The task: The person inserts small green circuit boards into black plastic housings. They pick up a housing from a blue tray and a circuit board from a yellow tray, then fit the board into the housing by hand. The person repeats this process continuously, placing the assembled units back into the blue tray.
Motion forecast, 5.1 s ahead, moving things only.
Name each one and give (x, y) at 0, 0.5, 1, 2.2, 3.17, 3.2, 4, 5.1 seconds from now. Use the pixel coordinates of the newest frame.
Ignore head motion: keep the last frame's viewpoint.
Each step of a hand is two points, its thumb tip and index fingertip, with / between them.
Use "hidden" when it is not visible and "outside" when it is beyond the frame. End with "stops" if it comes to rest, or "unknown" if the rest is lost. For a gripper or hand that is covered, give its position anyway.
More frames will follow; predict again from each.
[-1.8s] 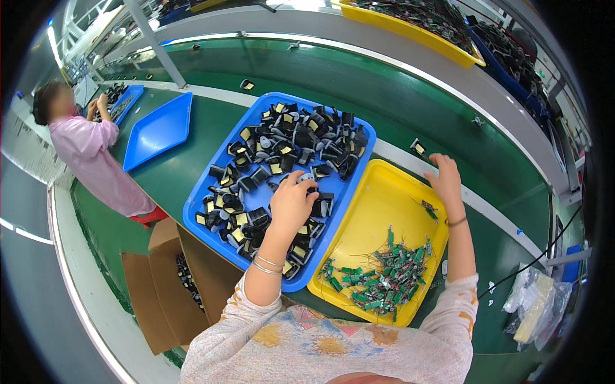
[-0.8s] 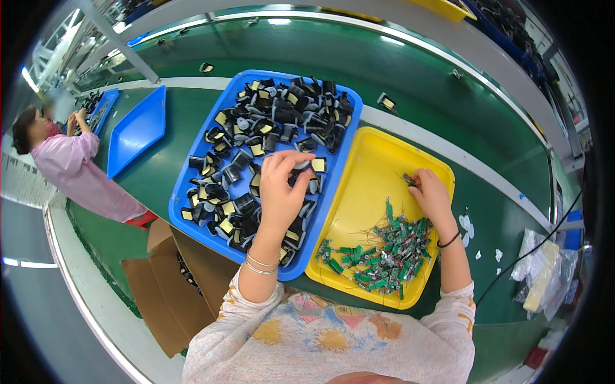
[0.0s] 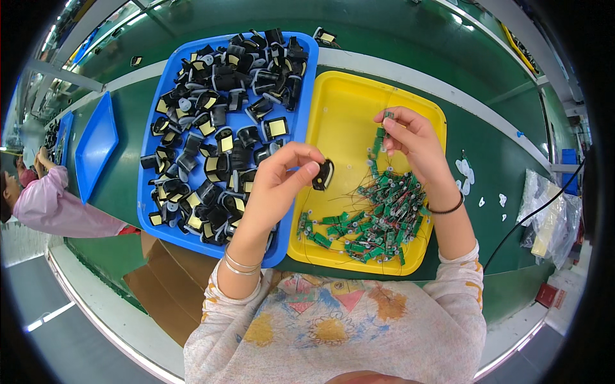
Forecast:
black plastic housing with grey cap: (323, 174) (335, 163) (333, 152) (351, 149) (351, 157) (351, 157) (339, 163) (338, 163)
small green circuit board: (388, 118) (353, 159) (371, 154) (373, 176) (371, 189) (371, 189) (366, 184) (347, 180)
small green circuit board: (378, 142) (352, 155) (327, 169) stops
left hand: (315, 168)/(318, 161) (341, 179)/(341, 161) (308, 154)/(313, 164) (342, 188)/(331, 169) (335, 189)/(327, 174) (334, 190)/(327, 175) (334, 191)/(319, 171) (331, 183)/(318, 153)
right hand: (385, 125)/(380, 124) (369, 160)/(367, 150) (369, 150)/(367, 125) (355, 179)/(365, 171) (348, 190)/(356, 183) (347, 191)/(355, 183) (350, 194)/(352, 178) (352, 187)/(350, 175)

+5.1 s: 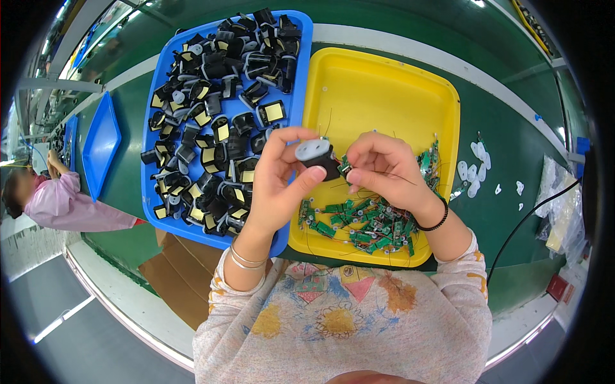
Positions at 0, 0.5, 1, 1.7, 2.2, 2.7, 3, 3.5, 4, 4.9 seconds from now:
black plastic housing with grey cap: (318, 158) (331, 158) (330, 158) (332, 153) (321, 169) (314, 160) (380, 20) (368, 22) stops
black plastic housing with grey cap: (272, 112) (272, 112) (272, 112) (272, 112) (272, 112) (272, 112) (272, 112) (272, 112) (307, 125) (323, 139)
small green circuit board: hidden hidden hidden hidden hidden hidden (321, 152) (321, 152) (352, 154) (357, 165)
left hand: (327, 173)/(313, 139) (336, 172)/(322, 135) (339, 174)/(329, 134) (334, 173)/(332, 133) (322, 175)/(325, 142) (347, 172)/(338, 132) (287, 130)/(269, 113) (282, 125)/(274, 111) (300, 143)/(306, 131) (331, 173)/(316, 150)
right hand: (351, 175)/(350, 162) (353, 168)/(351, 154) (350, 175)/(353, 160) (345, 172)/(350, 166) (342, 182)/(348, 173) (357, 171)/(356, 162) (397, 28)/(394, 24) (341, 144)/(330, 137) (355, 161)/(356, 136) (351, 163)/(356, 154)

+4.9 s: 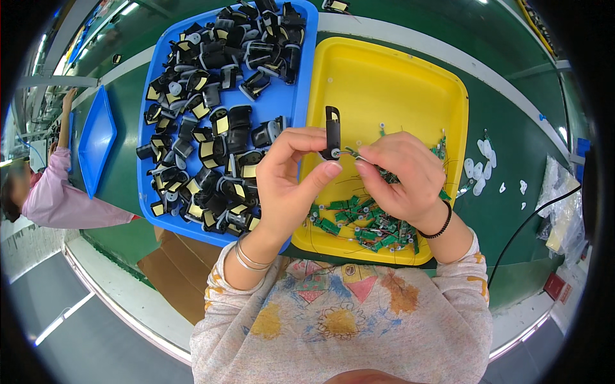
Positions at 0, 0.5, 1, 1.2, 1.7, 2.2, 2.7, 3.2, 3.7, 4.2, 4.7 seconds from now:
black plastic housing with grey cap: (332, 133) (334, 140) (334, 149) (329, 150) (323, 148) (328, 155) (332, 153) (333, 152) (339, 151) (333, 156) (352, 66)
small green circuit board: (370, 163) (352, 167) (358, 167) (352, 160) (341, 162) (354, 161) (356, 156) (350, 156) (348, 159) (344, 168) (358, 72)
left hand: (339, 169)/(324, 145) (330, 169)/(323, 149) (342, 176)/(328, 154) (341, 175)/(322, 163) (340, 172)/(324, 152) (316, 159)/(315, 129) (334, 161)/(333, 126) (336, 162)/(332, 123) (339, 168)/(340, 126) (333, 172)/(340, 140) (312, 127)/(286, 90)
right hand: (361, 160)/(367, 151) (354, 173)/(358, 163) (352, 166)/(350, 158) (350, 166)/(348, 155) (354, 166)/(350, 155) (357, 165)/(355, 155) (359, 159)/(356, 149) (354, 161)/(352, 152) (351, 168)/(352, 163) (350, 175)/(356, 167) (373, 86)/(372, 77)

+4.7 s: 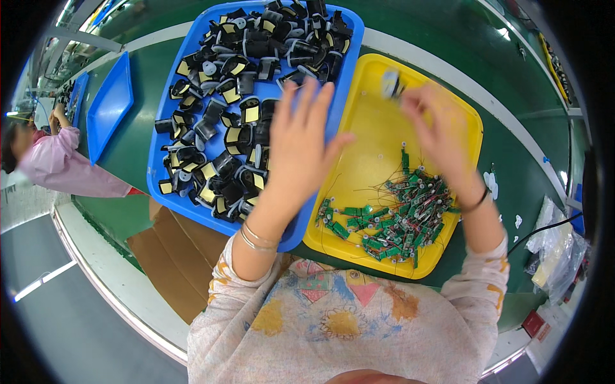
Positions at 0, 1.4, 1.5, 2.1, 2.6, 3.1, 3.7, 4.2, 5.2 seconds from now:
black plastic housing with grey cap: (391, 84) (420, 37) (420, 37) (420, 37) hidden hidden hidden hidden hidden
black plastic housing with grey cap: hidden (371, 162) (372, 165) (402, 163) (390, 143) (392, 146) (397, 157) (400, 150) (380, 161)
small green circuit board: hidden (397, 150) (402, 145) (398, 183) (398, 174) (391, 178) (380, 182) (385, 165) (380, 170)
left hand: (344, 133)/(328, 93) (372, 171)/(369, 129) (373, 172)/(373, 132) (371, 188)/(364, 152) (364, 168)/(360, 144) (362, 169)/(361, 148) (356, 171)/(358, 157) (363, 171)/(365, 150) (364, 169)/(356, 133)
right hand: (407, 107)/(408, 98) (405, 159)/(403, 151) (409, 152)/(405, 145) (385, 192)/(395, 169) (384, 173)/(392, 169) (378, 177)/(384, 171) (371, 186)/(378, 176) (382, 171)/(386, 159) (385, 171)/(383, 162)

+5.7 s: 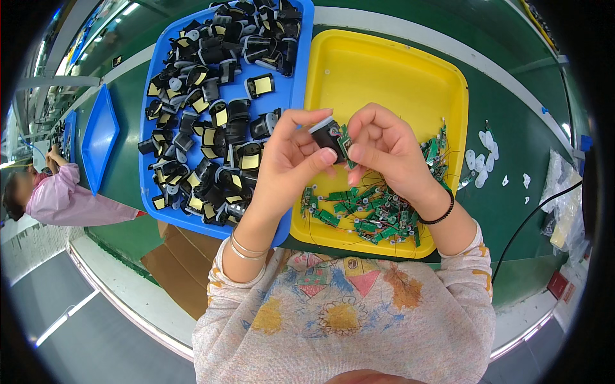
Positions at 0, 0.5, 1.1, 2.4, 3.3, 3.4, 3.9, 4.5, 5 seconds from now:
black plastic housing with grey cap: (328, 139) (329, 136) (322, 139) (361, 4) hidden hidden hidden hidden hidden
black plastic housing with grey cap: (259, 85) (259, 85) (259, 85) (315, 118) (348, 136) (348, 135) (346, 137) (349, 143) (341, 142)
small green circuit board: hidden hidden hidden (389, 158) (381, 161) (382, 161) (375, 170) stops
left hand: (333, 152)/(323, 115) (337, 156)/(326, 117) (328, 158)/(326, 123) (320, 137)/(308, 122) (349, 168)/(345, 143) (349, 168)/(345, 143) (344, 165)/(337, 146) (342, 167)/(340, 151) (340, 168)/(331, 151)
right hand: (352, 148)/(350, 136) (347, 153)/(345, 151) (342, 165)/(349, 156) (396, 160)/(391, 151) (365, 169)/(381, 157) (364, 169)/(380, 157) (355, 173)/(367, 164) (358, 169)/(360, 154) (358, 171)/(361, 151)

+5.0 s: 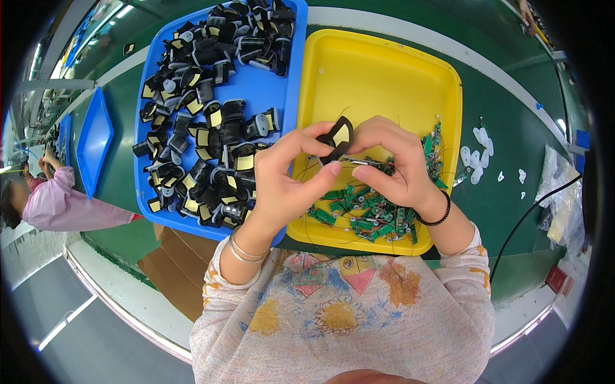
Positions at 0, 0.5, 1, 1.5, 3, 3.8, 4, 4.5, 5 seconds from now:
black plastic housing with grey cap: (336, 140) (336, 139) (331, 150) (335, 145) (332, 152) (384, 0) (382, 1) hidden hidden
black plastic housing with grey cap: hidden hidden hidden hidden hidden hidden (241, 108) (280, 95) (341, 118)
small green circuit board: (371, 164) (351, 153) (355, 157) (355, 150) (343, 167) hidden hidden hidden hidden
small green circuit board: hidden hidden hidden hidden hidden (329, 154) (329, 154) (332, 154) (375, 130)
left hand: (335, 167)/(327, 150) (343, 164)/(328, 137) (330, 156)/(323, 124) (340, 158)/(331, 123) (321, 162)/(333, 128) (246, 102)/(221, 101) (250, 106)/(230, 102) (285, 117)/(276, 96) (337, 146)/(336, 124)
right hand: (354, 169)/(356, 149) (355, 159)/(355, 148) (359, 163)/(358, 151) (359, 157)/(357, 141) (347, 175)/(355, 168) (396, 10)/(394, 3) (387, 9)/outside (342, 154)/(336, 142) (369, 149)/(363, 111)

